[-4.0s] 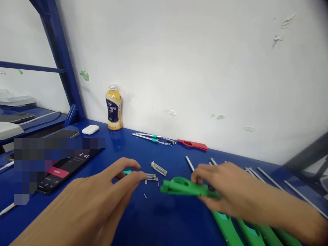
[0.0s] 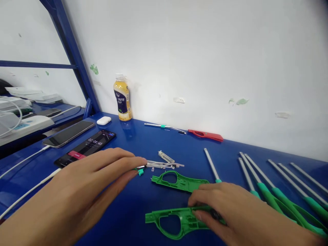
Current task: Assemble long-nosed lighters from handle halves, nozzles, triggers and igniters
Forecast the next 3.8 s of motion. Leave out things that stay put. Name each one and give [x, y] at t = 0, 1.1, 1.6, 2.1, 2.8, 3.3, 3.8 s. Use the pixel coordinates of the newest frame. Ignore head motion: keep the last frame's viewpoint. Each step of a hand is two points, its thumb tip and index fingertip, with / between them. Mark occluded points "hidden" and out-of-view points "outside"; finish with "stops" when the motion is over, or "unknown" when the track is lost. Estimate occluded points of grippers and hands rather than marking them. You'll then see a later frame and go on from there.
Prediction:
metal nozzle tube with teal collar and wires: [139, 167] [153, 189] [147, 198] [144, 205] [155, 206] [159, 203] [159, 195]
small screwdriver with purple and red handle: [218, 216] [224, 213] [224, 216] [213, 226] [213, 230] [216, 226] [220, 216]
left hand: [135, 179]/[141, 164] [155, 193]/[168, 185] [146, 204]/[163, 194] [141, 202]/[152, 219] [147, 208]/[166, 215] [152, 209]/[171, 189] [154, 212]/[173, 193]
right hand: [200, 210]/[191, 219] [188, 195]/[178, 189] [189, 198]/[184, 208] [184, 207]/[180, 219] [178, 211]/[172, 204] [186, 210]/[177, 209] [184, 199]/[177, 211]

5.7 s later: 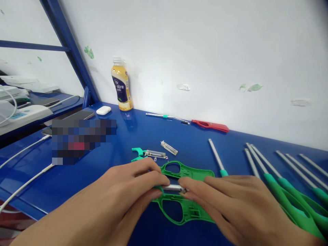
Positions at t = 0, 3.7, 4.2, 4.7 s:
metal nozzle tube with teal collar and wires: [159, 188] [138, 203] [138, 205] [138, 201]
right hand: [192, 191]/[179, 184] [200, 200]/[202, 211] unknown

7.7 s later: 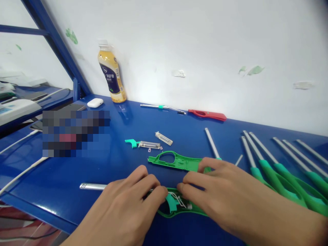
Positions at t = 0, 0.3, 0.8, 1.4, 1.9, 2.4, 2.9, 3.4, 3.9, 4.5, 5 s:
green handle half (base): [184, 204] [184, 204] [184, 202] [183, 200] [182, 201] [182, 197] [183, 197] [183, 197] [181, 199] [184, 201] [187, 198]
teal plastic trigger: [172, 202] [171, 202] [172, 198] [171, 197] [172, 198] hidden hidden hidden hidden hidden [169, 196]
small screwdriver with purple and red handle: [237, 163] [239, 164] [257, 168] [254, 172] [252, 175] [249, 177] [258, 182] hidden hidden [263, 196] [282, 181]
left hand: [149, 193]/[160, 203] [150, 193]/[161, 201] [155, 192]/[160, 199] [157, 188]/[161, 203] [165, 203]/[163, 205] [177, 212]/[172, 208] [172, 206]/[173, 205] [170, 201]/[173, 202] [166, 198]/[169, 206] [160, 202]/[170, 206] [136, 178]/[160, 173]
right hand: [193, 194]/[186, 200] [202, 188]/[188, 199] [184, 187]/[186, 192] [200, 194]/[196, 207] [201, 195]/[194, 206] [198, 196]/[192, 211] [199, 203]/[198, 220] [204, 204]/[197, 221] [197, 194]/[197, 216] [193, 202]/[193, 205] [214, 173]/[184, 149]

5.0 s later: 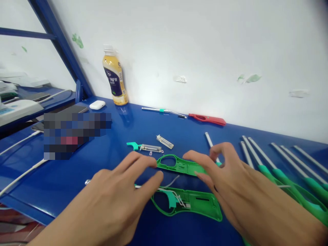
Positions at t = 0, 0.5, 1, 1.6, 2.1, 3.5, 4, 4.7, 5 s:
clear plastic gas tank: [151, 148] [151, 148] [150, 149] [150, 151] [184, 162] [181, 173] [185, 177] [183, 181] [186, 186]
small metal valve lever: [151, 153] [151, 153] [151, 153] [151, 153] [150, 157] [152, 157] [165, 170] [166, 177] [166, 184]
small screwdriver with purple and red handle: [281, 186] hidden hidden [200, 147] stops
left hand: [138, 181]/[162, 177] [136, 151]/[140, 142] [137, 151]/[143, 141] [140, 152]/[144, 152] [141, 156]/[154, 151] [150, 158]/[158, 160] [164, 166]/[165, 174] [168, 174]/[169, 174] [165, 175]/[154, 191]
right hand: [215, 177]/[186, 153] [213, 166]/[188, 156] [190, 163]/[201, 166] [188, 164]/[181, 150] [193, 166]/[189, 171] [185, 174]/[180, 175] [188, 176]/[179, 176] [188, 180]/[181, 181] [204, 183]/[179, 189]

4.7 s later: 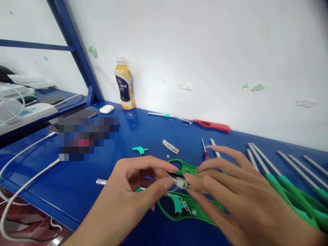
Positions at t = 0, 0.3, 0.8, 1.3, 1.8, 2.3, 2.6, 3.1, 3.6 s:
clear plastic gas tank: [191, 185] [194, 190] [192, 179] [202, 188] [202, 192] [201, 191] [201, 190] [201, 190] [202, 194]
small metal valve lever: [174, 180] [174, 188] [177, 177] [188, 188] [188, 192] [188, 190] [188, 189] [187, 190] [187, 192]
left hand: [176, 177]/[177, 177] [173, 178]/[164, 193] [166, 173]/[174, 173] [176, 184]/[186, 182] [173, 184]/[186, 192] [175, 187]/[185, 194] [176, 186]/[186, 193] [177, 187]/[185, 195] [178, 189]/[186, 198]
right hand: [195, 185]/[188, 185] [212, 188]/[186, 194] [201, 174]/[190, 180] [216, 184]/[202, 190] [216, 200]/[206, 202] [216, 199]/[203, 197] [228, 202]/[203, 196] [213, 199]/[208, 203] [200, 194]/[201, 190]

